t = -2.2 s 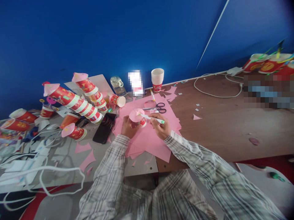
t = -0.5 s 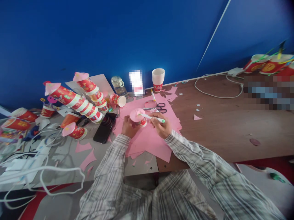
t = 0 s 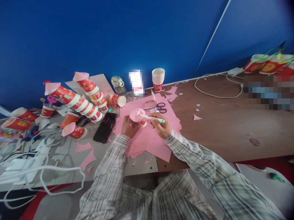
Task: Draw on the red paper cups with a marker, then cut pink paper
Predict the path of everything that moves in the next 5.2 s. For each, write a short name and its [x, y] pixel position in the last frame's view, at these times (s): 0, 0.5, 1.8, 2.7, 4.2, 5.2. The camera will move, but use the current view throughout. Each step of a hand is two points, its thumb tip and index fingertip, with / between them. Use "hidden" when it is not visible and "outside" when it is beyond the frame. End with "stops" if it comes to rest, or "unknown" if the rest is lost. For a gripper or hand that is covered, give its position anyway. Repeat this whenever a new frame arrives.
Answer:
right hand: [153, 118]/[149, 117] [152, 118]/[148, 118] [154, 117]/[150, 117] [155, 117]/[150, 117] [156, 115]/[152, 116] [157, 115]/[153, 112]

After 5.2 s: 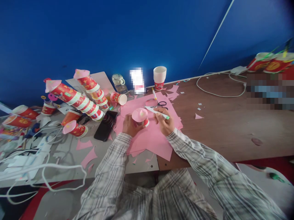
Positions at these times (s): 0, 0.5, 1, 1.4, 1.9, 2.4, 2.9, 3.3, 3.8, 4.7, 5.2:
white marker with green end: [158, 113] [155, 113] [154, 112] [159, 113] [156, 116] [157, 118] [158, 118] [157, 118] [157, 119] [156, 118] [150, 119]
left hand: [144, 127]/[135, 113] [144, 126]/[137, 113] [144, 125]/[136, 114] [140, 120]/[131, 113] [140, 121]/[131, 113] [140, 122]/[131, 113] [139, 122]/[131, 113] [138, 122]/[132, 113] [138, 122]/[130, 113] [138, 122]/[130, 113] [144, 124]/[133, 116]
right hand: [158, 114]/[155, 111] [155, 116]/[151, 111] [155, 115]/[151, 110] [159, 113]/[155, 110] [154, 117]/[151, 114] [154, 117]/[151, 116] [155, 117]/[152, 116] [154, 117]/[151, 115] [155, 117]/[152, 118] [155, 118]/[151, 116] [148, 124]/[146, 114]

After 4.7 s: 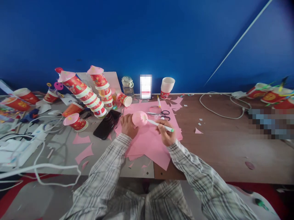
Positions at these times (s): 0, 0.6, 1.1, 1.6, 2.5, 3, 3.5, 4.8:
red paper cup with pink cone top: [140, 119] [141, 120] [142, 119] [145, 120] [145, 118] [144, 119] [140, 125] [142, 122]
white marker with green end: [161, 126] [154, 125] [156, 124] [157, 123] [157, 127] [161, 125] [138, 122] [149, 113]
left hand: [140, 126]/[134, 115] [145, 128]/[136, 119] [145, 126]/[137, 119] [145, 127]/[138, 116] [147, 128]/[140, 119] [147, 129]/[140, 119] [140, 127]/[140, 121] [146, 129]/[140, 120]
right hand: [160, 125]/[156, 122] [151, 129]/[151, 120] unknown

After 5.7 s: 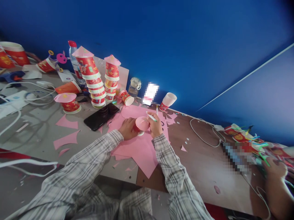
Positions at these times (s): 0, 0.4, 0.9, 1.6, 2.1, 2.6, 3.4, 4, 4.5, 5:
white marker with green end: [152, 117] [151, 116] [151, 118] [150, 119] [153, 118] [147, 119] [144, 121] [156, 119] [157, 132] [158, 131]
left hand: [139, 133]/[138, 121] [141, 134]/[138, 120] [141, 133]/[137, 113] [142, 133]/[139, 116] [142, 133]/[136, 113] [140, 127]/[136, 114] [141, 133]/[140, 120] [141, 133]/[139, 121] [141, 131]/[138, 120] [140, 130]/[139, 118]
right hand: [148, 117]/[148, 113] [148, 117]/[147, 114] [147, 117]/[147, 114] [147, 118]/[146, 117] [150, 117]/[151, 113] [144, 121]/[143, 115] [140, 125]/[139, 117] [151, 122]/[153, 115] [155, 131]/[152, 126] [156, 129]/[153, 126]

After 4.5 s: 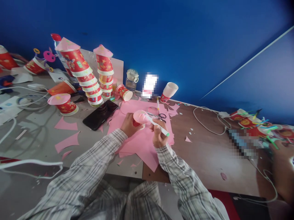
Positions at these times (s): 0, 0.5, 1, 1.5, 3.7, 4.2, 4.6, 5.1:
white marker with green end: [159, 127] [160, 125] [156, 124] [156, 126] hidden [152, 130] stops

